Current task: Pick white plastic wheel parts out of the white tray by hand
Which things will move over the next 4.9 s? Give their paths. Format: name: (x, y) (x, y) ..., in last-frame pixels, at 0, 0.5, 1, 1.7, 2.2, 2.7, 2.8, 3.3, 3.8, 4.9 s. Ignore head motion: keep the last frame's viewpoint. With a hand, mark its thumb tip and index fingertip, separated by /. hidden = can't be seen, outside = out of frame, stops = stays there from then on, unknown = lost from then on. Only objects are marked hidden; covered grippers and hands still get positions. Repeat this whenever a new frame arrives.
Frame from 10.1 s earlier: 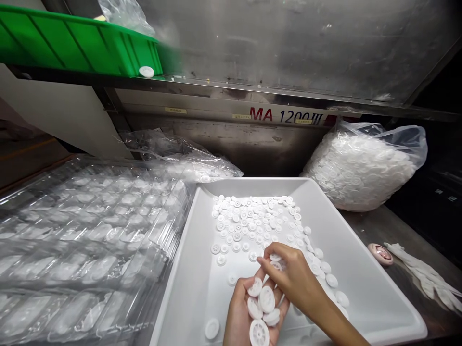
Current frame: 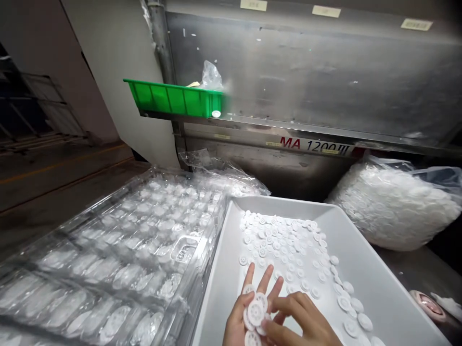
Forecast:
handful of white plastic wheels: (256, 315) (258, 304) (263, 300) stops
left hand: (250, 287)/(249, 269) (255, 286)/(256, 267) (260, 280)/(269, 263) (263, 287)/(262, 267) (262, 287)/(265, 264) (261, 289)/(260, 263) (262, 288)/(260, 263) (259, 290)/(262, 260) (258, 288)/(261, 261) (252, 281)/(262, 262)

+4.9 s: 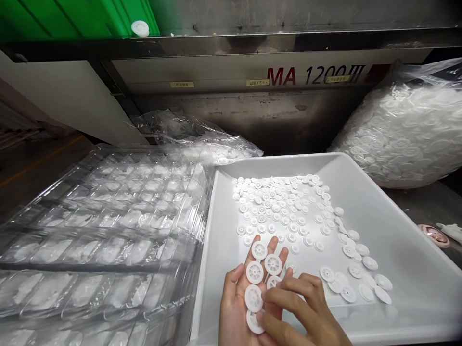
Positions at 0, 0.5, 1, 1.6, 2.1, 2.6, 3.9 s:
left hand: (246, 264)/(256, 238) (246, 266)/(255, 240) (251, 282)/(258, 240) (248, 270)/(260, 243) (254, 270)/(262, 244) (254, 289)/(256, 244) (252, 286)/(254, 242)

